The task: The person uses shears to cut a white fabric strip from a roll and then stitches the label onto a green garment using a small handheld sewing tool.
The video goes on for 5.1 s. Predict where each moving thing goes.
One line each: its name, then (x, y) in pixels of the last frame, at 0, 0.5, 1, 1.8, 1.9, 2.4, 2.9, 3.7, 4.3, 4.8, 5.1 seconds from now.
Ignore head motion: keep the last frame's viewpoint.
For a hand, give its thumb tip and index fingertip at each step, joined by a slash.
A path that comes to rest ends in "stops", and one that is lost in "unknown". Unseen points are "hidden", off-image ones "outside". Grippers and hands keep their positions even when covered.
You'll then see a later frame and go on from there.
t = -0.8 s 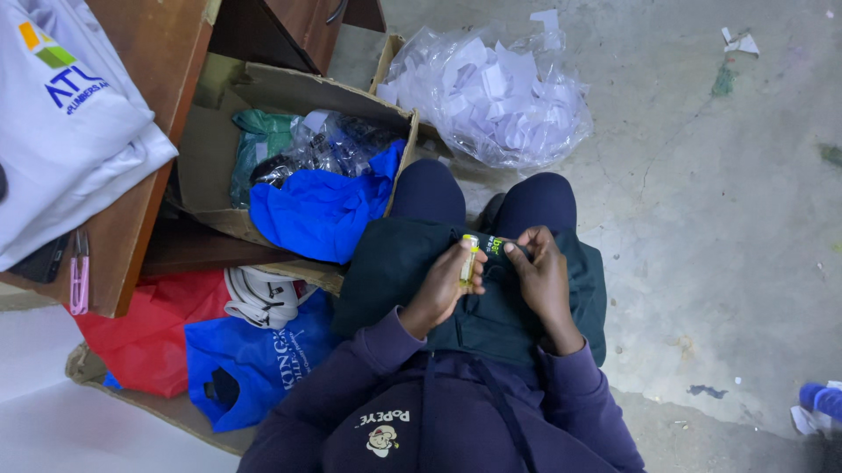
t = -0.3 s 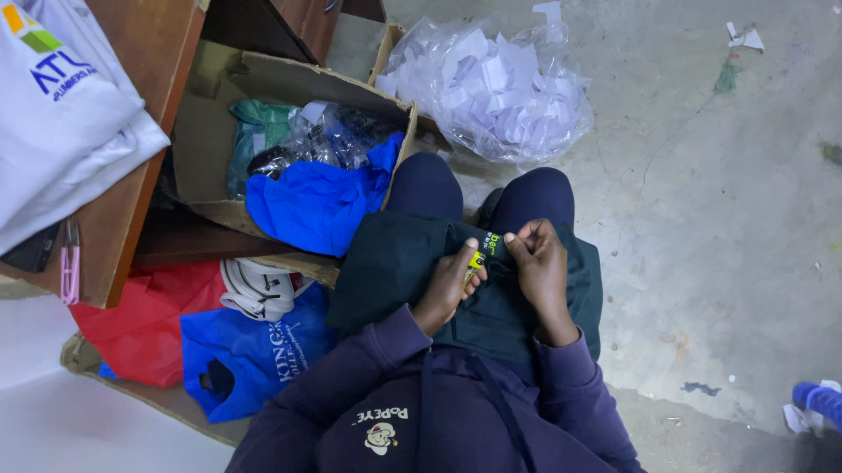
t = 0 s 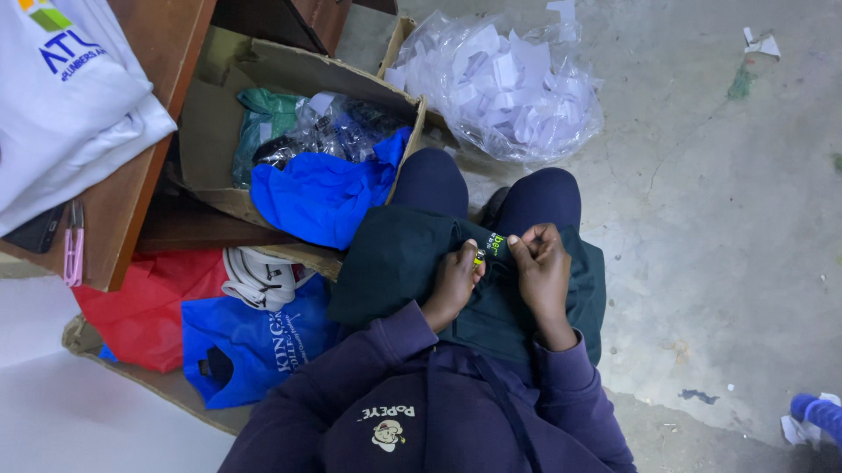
yellow lighter: (475, 263) (477, 262) (479, 257) (476, 257) (476, 257) (477, 258) (483, 259) (484, 213) (505, 232) (399, 245) (356, 234)
left hand: (477, 242)/(485, 277) (476, 240)/(484, 276) (476, 239)/(487, 274) (469, 240)/(485, 274) (470, 240)/(485, 275) (471, 241)/(485, 277) (479, 245)/(490, 279) (500, 205)/(499, 204) (517, 226)/(516, 227) (399, 249)/(407, 231) (354, 241)/(354, 214)
right hand: (515, 240)/(525, 243) (516, 241)/(524, 243) (514, 242)/(520, 245) (502, 247)/(513, 251) (501, 249)/(512, 254) (503, 255)/(515, 253) (502, 255)/(519, 245) (515, 234)/(529, 224) (521, 217)/(536, 206) (497, 273)/(514, 242) (490, 272)/(515, 234)

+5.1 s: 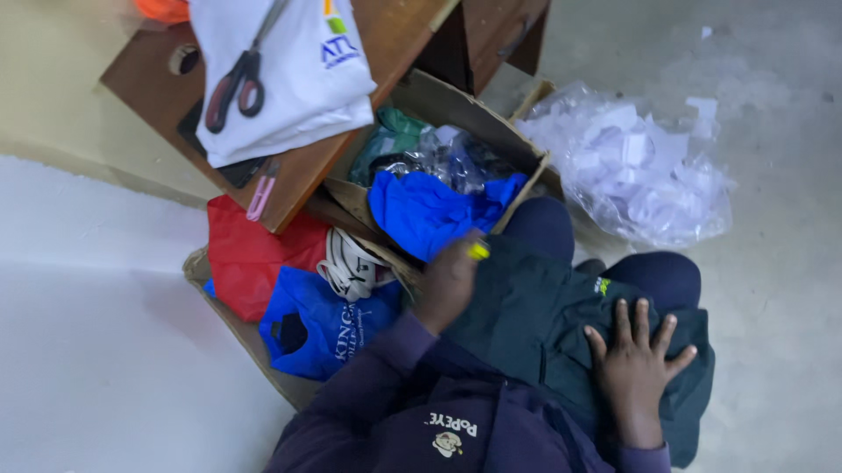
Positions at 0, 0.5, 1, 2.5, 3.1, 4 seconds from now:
yellow lighter: (476, 252) (294, 173) (281, 190) stops
dark green garment: (563, 335) (556, 334) (549, 333) (554, 327) (609, 356) (616, 354)
left hand: (471, 258)/(479, 234) (301, 176)/(279, 158) (451, 261)/(457, 252) (456, 251)/(459, 217) (663, 331)/(667, 271) (612, 445)/(673, 429)
right hand: (586, 330)/(622, 302) (588, 327)/(619, 302) (488, 325)/(521, 282) (489, 331)/(531, 290) (527, 388)/(523, 371) (649, 329)/(653, 294)

